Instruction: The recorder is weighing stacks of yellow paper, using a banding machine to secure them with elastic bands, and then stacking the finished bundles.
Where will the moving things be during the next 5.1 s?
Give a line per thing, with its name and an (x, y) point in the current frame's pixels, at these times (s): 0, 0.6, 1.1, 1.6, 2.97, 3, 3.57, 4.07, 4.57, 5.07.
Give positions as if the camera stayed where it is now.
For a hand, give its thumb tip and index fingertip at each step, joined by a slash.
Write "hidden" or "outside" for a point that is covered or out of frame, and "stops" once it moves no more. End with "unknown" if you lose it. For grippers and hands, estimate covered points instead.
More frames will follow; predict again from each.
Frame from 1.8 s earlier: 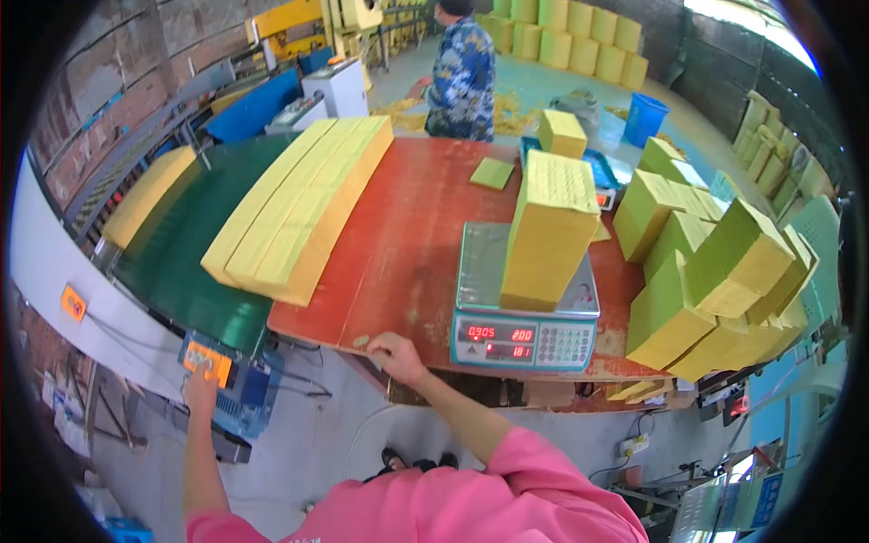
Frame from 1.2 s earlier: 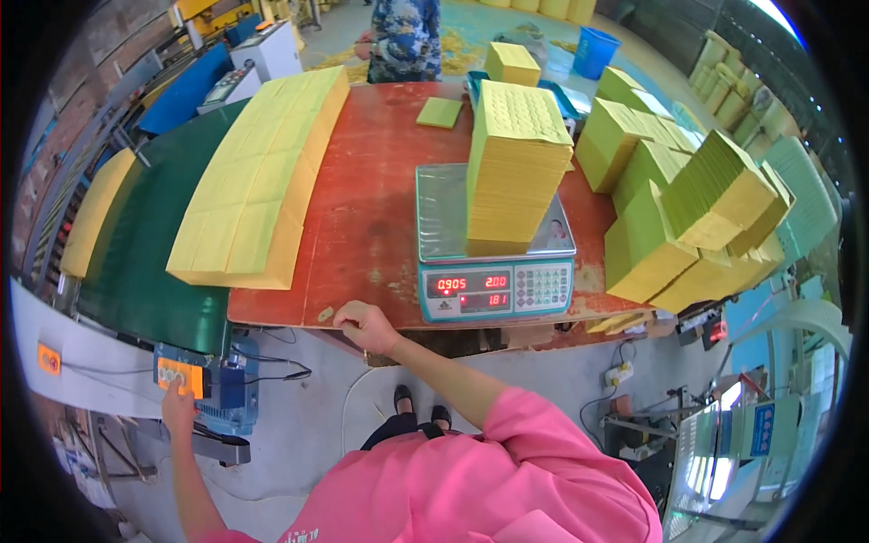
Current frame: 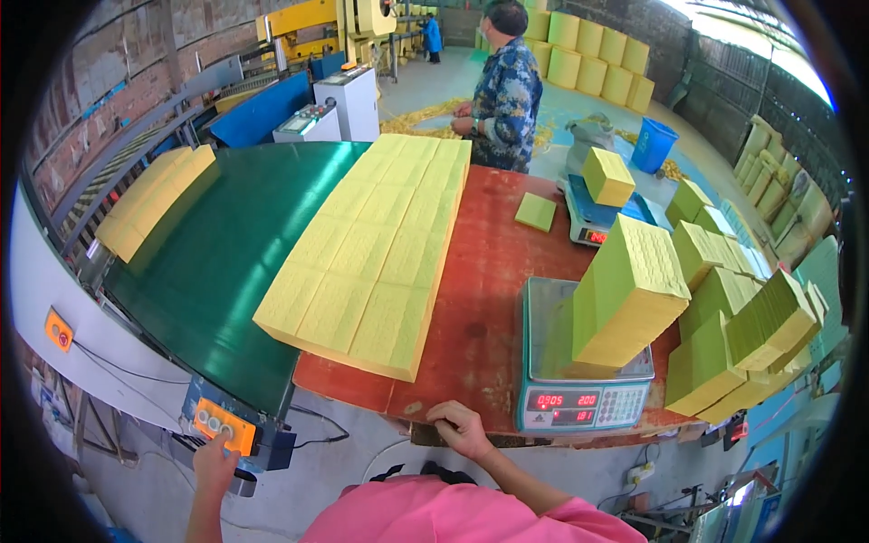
left hand: (236, 455)/(224, 435) (331, 427)/(318, 413) (516, 491)/(535, 472) (552, 516)/(553, 505) unknown
right hand: (439, 422)/(433, 419) (424, 421)/(420, 416) (532, 537)/(529, 534) outside outside outside outside outside outside (654, 473)/(648, 475)

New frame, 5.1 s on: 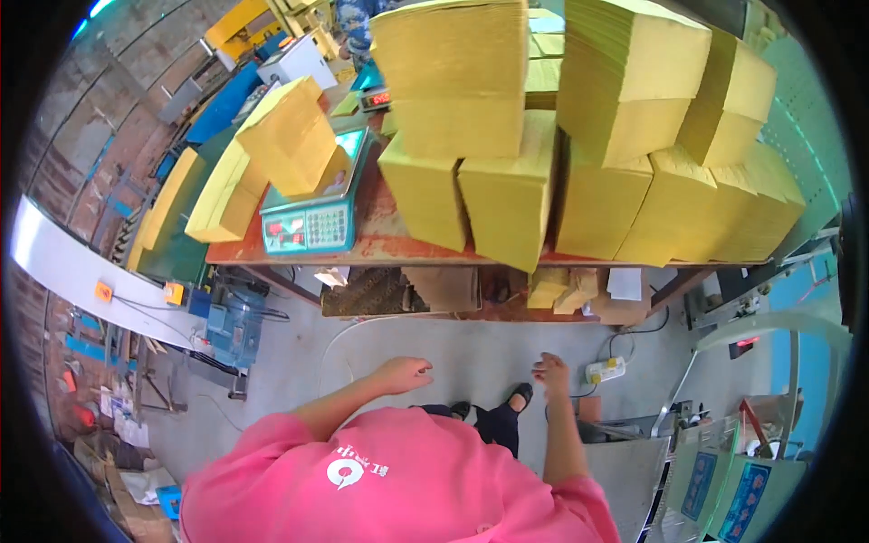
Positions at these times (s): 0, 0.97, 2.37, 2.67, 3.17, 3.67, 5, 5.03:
bunch of white paper sheets: (625, 284) hidden (355, 331) (376, 327) (300, 278) (267, 224) (250, 190) (250, 190)
left hand: (428, 380)/(426, 368) (377, 401)/(378, 398) (350, 347)/(353, 337) (340, 328)/(352, 324) (275, 286)/(282, 278) (244, 222)/(256, 219) (245, 182)/(248, 183) (241, 183)/(244, 183)
right hand: (544, 355)/(539, 356) (629, 270)/(636, 257) (383, 333)/(383, 305) (385, 334)/(384, 320) (305, 266)/(309, 263) (278, 217)/(280, 218) (316, 267)/(316, 267) (316, 267)/(315, 266)

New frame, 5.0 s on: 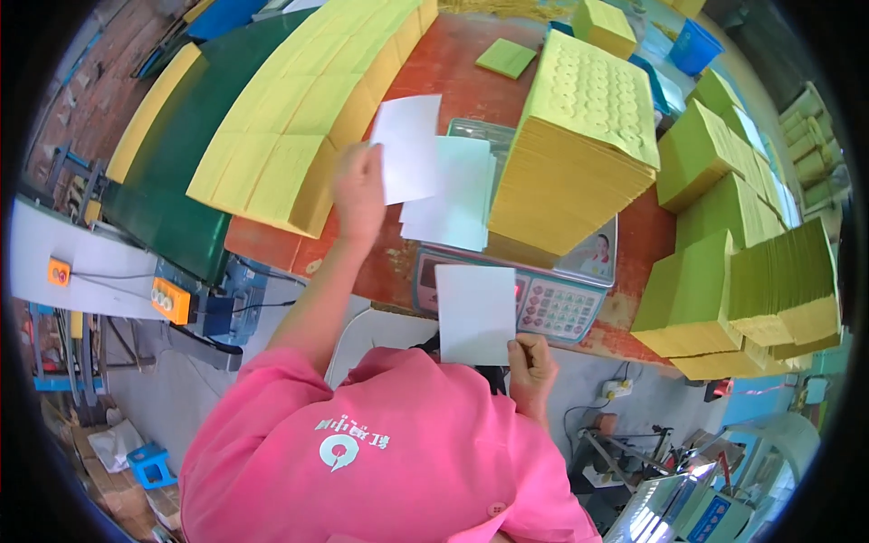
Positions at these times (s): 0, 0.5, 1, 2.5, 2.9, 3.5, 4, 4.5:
stack of yellow paper: (576, 149) (576, 149) (576, 149) (578, 163) (582, 237) (587, 209) (611, 336) outside
white paper sheet: (407, 148) (377, 121) (568, 68) (579, 89) (621, 212) (620, 177) (640, 435) (619, 519)
white paper sheet: (477, 315) (520, 321) (558, 325) (625, 160) (610, 228) (565, 285) (618, 439) outside
left hand: (377, 150)/(378, 148) (333, 107)/(353, 104) (555, 37)/(543, 24) (592, 80)/(577, 59) (639, 181)/(640, 143) (644, 160)/(641, 129) (582, 338)/(608, 325) (595, 541)/(611, 536)
right hand: (514, 344)/(516, 344) (548, 341)/(550, 341) (587, 345)/(590, 343) (615, 151)/(600, 134) (627, 242)/(619, 239) (575, 308)/(572, 304) (609, 473)/(609, 469) outside

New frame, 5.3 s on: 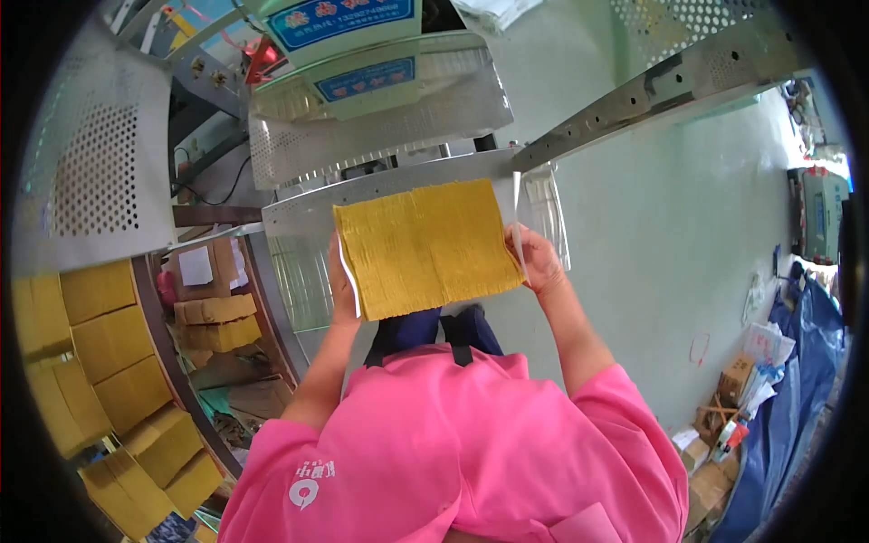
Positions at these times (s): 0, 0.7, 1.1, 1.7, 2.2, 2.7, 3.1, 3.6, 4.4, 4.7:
stack of yellow paper: (428, 248) (415, 252) (417, 251) (426, 254) (426, 252) (424, 247) (419, 251) (418, 250) (424, 245) (438, 192)
white paper sheet: (348, 271) (337, 297) (335, 305) hidden hidden hidden hidden hidden hidden hidden
white paper sheet: (519, 231) (487, 215) hidden hidden hidden hidden hidden hidden hidden hidden
left hand: (359, 260)/(349, 235) (326, 260)/(345, 247) (323, 263)/(341, 250) (331, 267)/(356, 254) (319, 238)/(340, 229) (329, 216)/(342, 203) (316, 231)/(337, 221) (322, 246)/(349, 235) (338, 257)/(369, 238) (344, 205)/(373, 186)
right hand: (516, 239)/(508, 233) (509, 234)/(505, 222) (501, 235)/(488, 226) (514, 252)/(501, 233) (513, 249)/(501, 230) (512, 244)/(500, 230) (510, 248)/(500, 231) (505, 242)/(493, 226) (496, 216)/(482, 205) (512, 160)/(491, 153)

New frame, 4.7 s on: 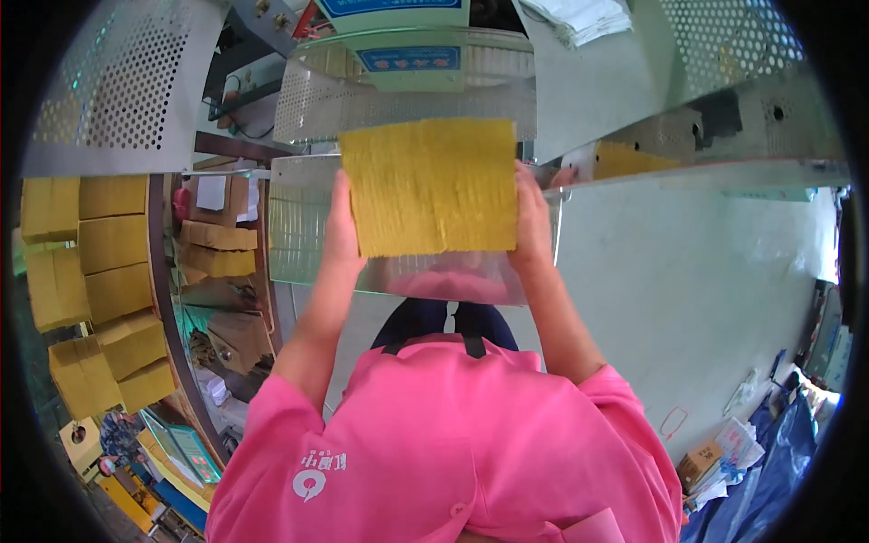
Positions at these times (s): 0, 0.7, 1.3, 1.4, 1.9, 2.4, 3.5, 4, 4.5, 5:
stack of yellow paper: (432, 187) (456, 145) (453, 146) (454, 145) (456, 143) (461, 139) (414, 208) (424, 200) (451, 305) (600, 390)
white paper sheet: hidden hidden hidden hidden (527, 123) (536, 126) hidden hidden (526, 312) (628, 322)
left hand: (337, 177)/(374, 164) (375, 123)/(401, 116) (385, 140)/(399, 125) (388, 140)/(400, 125) (400, 140)/(408, 129) (411, 131)/(417, 123) (367, 218)/(360, 188) (312, 182)/(344, 178) (415, 276)/(446, 280) (635, 376)/(629, 374)
right hand: (518, 176)/(502, 163) (532, 146)/(518, 126) (530, 150)/(515, 129) (530, 152)/(515, 128) (525, 148)/(509, 135) (528, 149)/(513, 131) (472, 208)/(485, 176) (499, 188)/(503, 175) (525, 326)/(523, 304) (631, 419)/(628, 404)

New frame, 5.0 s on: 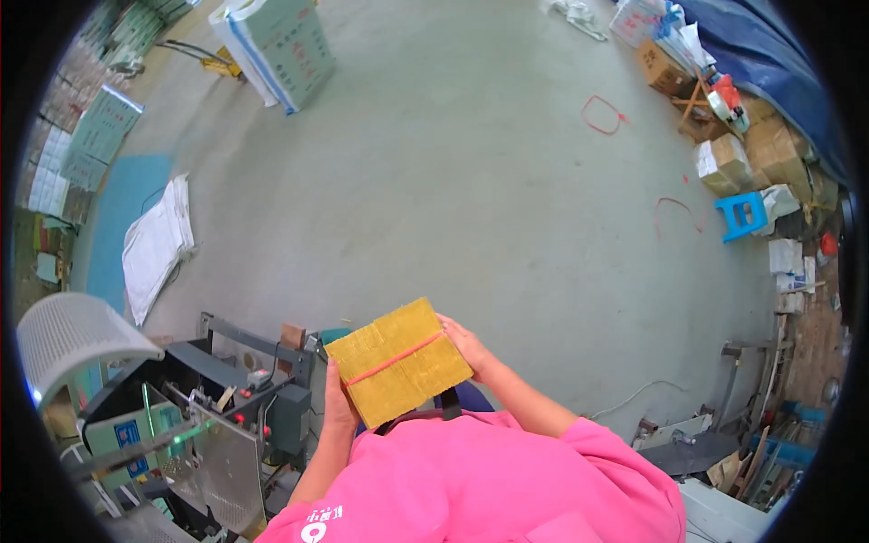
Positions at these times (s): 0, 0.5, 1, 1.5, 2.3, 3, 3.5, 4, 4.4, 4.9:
stack of yellow paper: (398, 361) (422, 212) (430, 159) (423, 131) (423, 131) hidden hidden hidden hidden hidden
white paper sheet: (332, 312) (395, 196) (438, 129) hidden hidden hidden hidden hidden hidden hidden
left hand: (331, 360)/(353, 347) (372, 190)/(377, 194) (404, 145)/(403, 155) (414, 142)/(405, 162) (388, 278)/(392, 287) (539, 322)/(545, 314) (475, 511)/(474, 503) outside outside outside
right hand: (443, 322)/(431, 315) (450, 169)/(440, 182) (434, 121)/(434, 132) (432, 117)/(434, 122) (452, 183)/(450, 182) (361, 295)/(365, 293) (376, 459)/(380, 454) outside outside outside

